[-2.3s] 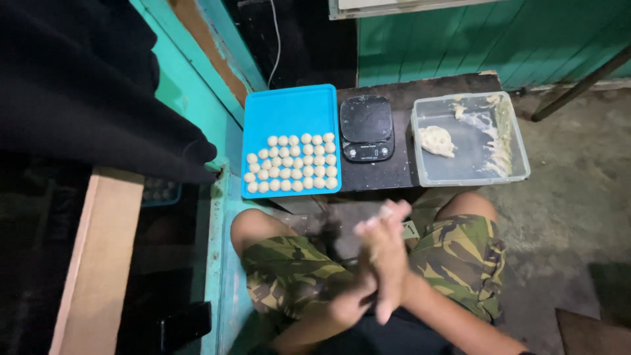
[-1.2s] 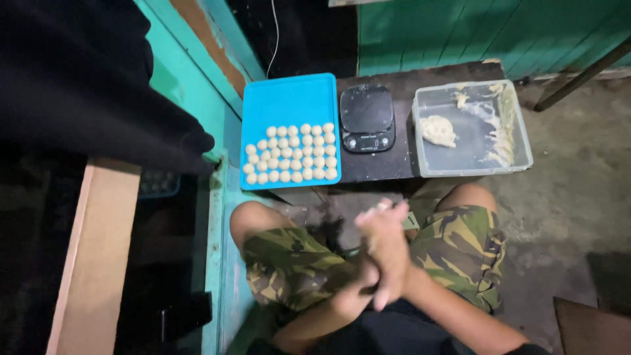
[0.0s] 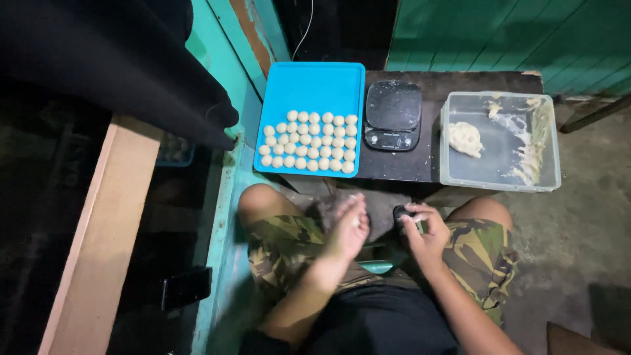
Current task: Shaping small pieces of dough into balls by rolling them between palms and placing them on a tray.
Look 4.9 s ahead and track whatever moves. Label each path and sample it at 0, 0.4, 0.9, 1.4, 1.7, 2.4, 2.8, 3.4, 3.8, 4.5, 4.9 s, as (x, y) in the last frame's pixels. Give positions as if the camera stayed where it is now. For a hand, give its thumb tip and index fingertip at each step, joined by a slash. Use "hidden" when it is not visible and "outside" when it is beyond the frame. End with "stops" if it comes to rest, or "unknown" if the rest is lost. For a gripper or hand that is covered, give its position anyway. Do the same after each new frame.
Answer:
round dough ball: (308, 158) (279, 126) (282, 118) stops
clear plastic container: (499, 141) (499, 141) (499, 141) (499, 141) (499, 141) (499, 141) (499, 141) (499, 141) (509, 141) (515, 139) (516, 138)
left hand: (360, 199)/(360, 195) (271, 116)/(272, 112) (282, 113)/(279, 108) (279, 110)/(280, 112) (333, 165)/(334, 170) (405, 212)/(397, 231) (409, 229)/(405, 233) (407, 225)/(406, 227) (428, 197)/(424, 203) (462, 171)/(456, 139) (466, 170)/(455, 139)
right hand: (402, 216)/(413, 225) (406, 204)/(406, 207) (401, 207)/(403, 205) (396, 207)/(401, 202) (463, 177)/(463, 189) (490, 146)/(494, 161) (457, 158)/(482, 148) (472, 147)/(487, 141) (465, 154)/(487, 125) (459, 141)/(467, 130) (476, 133)/(487, 113)

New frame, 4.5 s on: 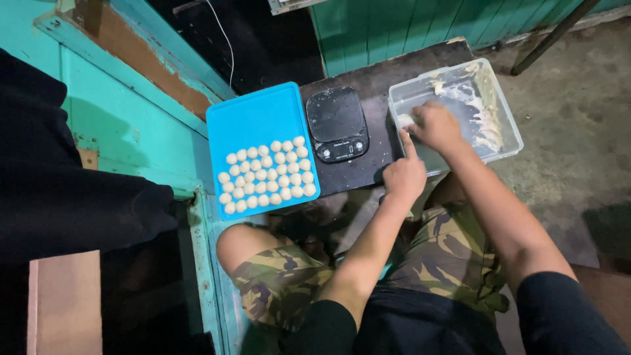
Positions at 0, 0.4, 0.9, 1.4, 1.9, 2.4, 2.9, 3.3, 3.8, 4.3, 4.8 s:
large dough lump: (410, 123) (416, 128) (426, 144) (442, 142) (468, 132) (342, 204) (339, 201) (336, 209) (353, 181) (367, 177) (410, 137)
clear plastic container: (455, 116) (456, 115) (454, 117) (448, 113) (441, 117) stops
left hand: (416, 163)/(400, 133) (419, 161)/(400, 132) (417, 161)/(400, 133) (411, 162)/(394, 136) (404, 146)/(379, 129) (335, 187)/(345, 183) (340, 195)/(330, 180) (344, 191)/(325, 187) (359, 163)/(339, 158) (386, 166)/(361, 155) (425, 134)/(406, 118)
right hand: (407, 129)/(412, 116) (419, 118)/(423, 96) (421, 154)/(428, 144) (437, 146)/(441, 129) (509, 115)/(470, 118) (347, 226)/(358, 196) (350, 220)/(357, 197) (355, 231)/(356, 229) (433, 221)/(408, 211) (397, 209)/(407, 186) (413, 204)/(418, 213)

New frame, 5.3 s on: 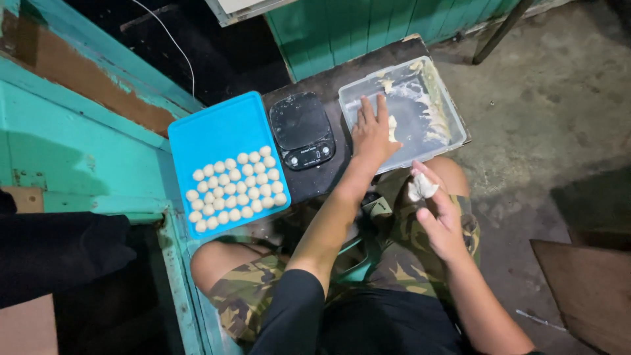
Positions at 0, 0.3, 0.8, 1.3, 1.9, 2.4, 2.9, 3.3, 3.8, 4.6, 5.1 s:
small dough piece: (422, 186) (432, 173) (373, 199) (359, 205) (355, 217) hidden hidden hidden (303, 126) stops
left hand: (402, 148)/(379, 96) (400, 138)/(394, 111) (370, 197)/(375, 198) (350, 210)/(351, 207) (355, 221)/(354, 216) (347, 255)/(356, 225) (355, 247)/(361, 226) (290, 131)/(291, 140) (307, 128)/(293, 110) (337, 228)/(342, 236) (345, 234)/(346, 231)
right hand: (421, 211)/(415, 174) (428, 183)/(426, 170) (367, 225)/(363, 191) (356, 225)/(359, 193) (367, 259)/(362, 201) (355, 250)/(346, 205) (369, 238)/(373, 182) (399, 185)/(403, 178) (391, 181)/(396, 170) (370, 144)/(398, 137) (399, 126)/(409, 105)

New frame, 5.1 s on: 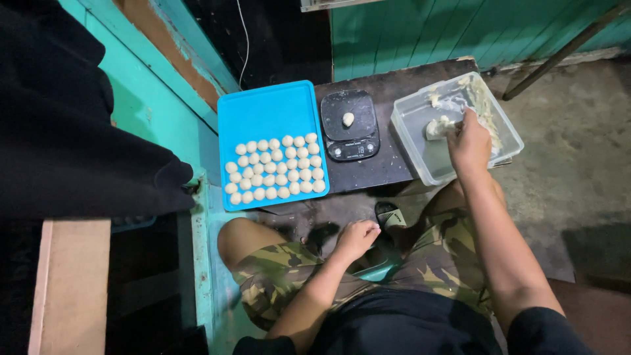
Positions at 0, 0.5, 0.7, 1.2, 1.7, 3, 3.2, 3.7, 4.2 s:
large dough lump: (440, 128) (441, 133) (440, 133) (428, 124) (428, 124) (428, 124) (428, 124) (428, 124) (422, 121)
clear plastic container: (457, 127) (454, 137) (451, 139) (449, 134) (453, 128) stops
left hand: (379, 229)/(379, 228) (380, 229)/(378, 225) (396, 215)/(395, 195) (441, 170)/(423, 165) (413, 162)/(413, 157) (344, 109)/(347, 105) (347, 110)/(346, 111) (389, 119)/(401, 109) (457, 152)/(445, 154)
right hand: (451, 134)/(465, 115) (467, 111)/(487, 97) (467, 110)/(484, 96) (482, 111)/(498, 89) (415, 160)/(437, 132) (450, 167)/(466, 156) (444, 169)/(469, 158) (445, 165)/(457, 155) (430, 127)/(435, 106)

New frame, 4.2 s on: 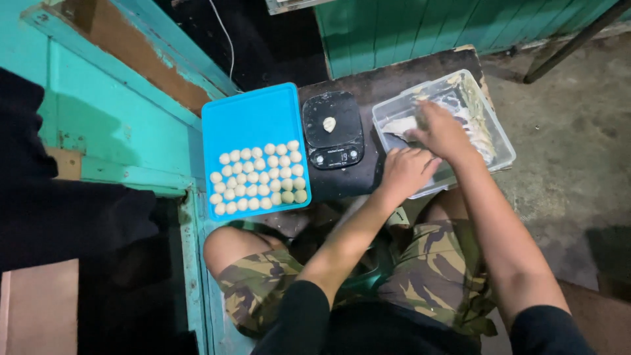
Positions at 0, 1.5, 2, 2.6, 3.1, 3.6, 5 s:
large dough lump: (403, 127) (409, 126) (408, 126) (406, 129) (437, 128) (424, 137) (435, 148)
left hand: (438, 163)/(427, 164) (426, 167)/(416, 167) (423, 169)/(416, 171) (426, 168)/(417, 170) (425, 168)/(416, 171) (429, 167)/(418, 167) (430, 171)/(431, 133)
right hand: (414, 132)/(419, 109) (435, 125)/(440, 111) (423, 114)/(428, 100) (417, 141)/(426, 124) (441, 142)/(441, 109) (424, 148)/(432, 123) (450, 124)/(436, 126)

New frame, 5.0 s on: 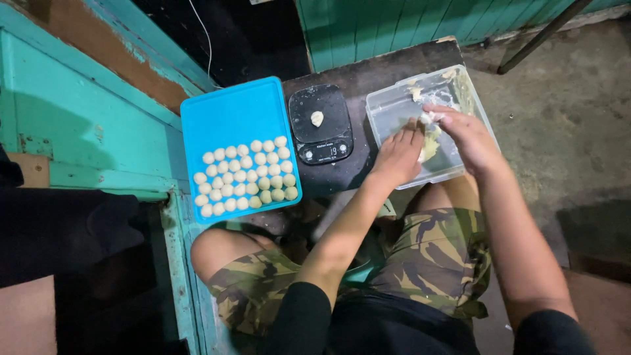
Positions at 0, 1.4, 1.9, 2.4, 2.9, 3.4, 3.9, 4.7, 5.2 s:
large dough lump: (427, 141) (418, 147) (418, 148) (415, 148) (415, 148) (414, 146) (414, 144) (408, 154) (408, 154)
small dough piece: (317, 118) (319, 117) (317, 119) (317, 119) (317, 119) (320, 120) (306, 111) (373, 208) hidden
left hand: (420, 163)/(420, 126) (330, 119)/(317, 120) (302, 103)/(301, 114) (302, 106)/(298, 131) (317, 118)/(315, 123) (326, 122)/(318, 102) (304, 114)/(300, 101) (358, 195)/(377, 172) (352, 202)/(364, 184)
right hand: (442, 116)/(428, 119) (416, 148)/(438, 123) (410, 151)/(426, 149) (418, 147)/(420, 149) (411, 151)/(422, 153) (414, 144)/(425, 130) (417, 143)/(427, 129) (367, 217)/(386, 148) (350, 282)/(348, 194)

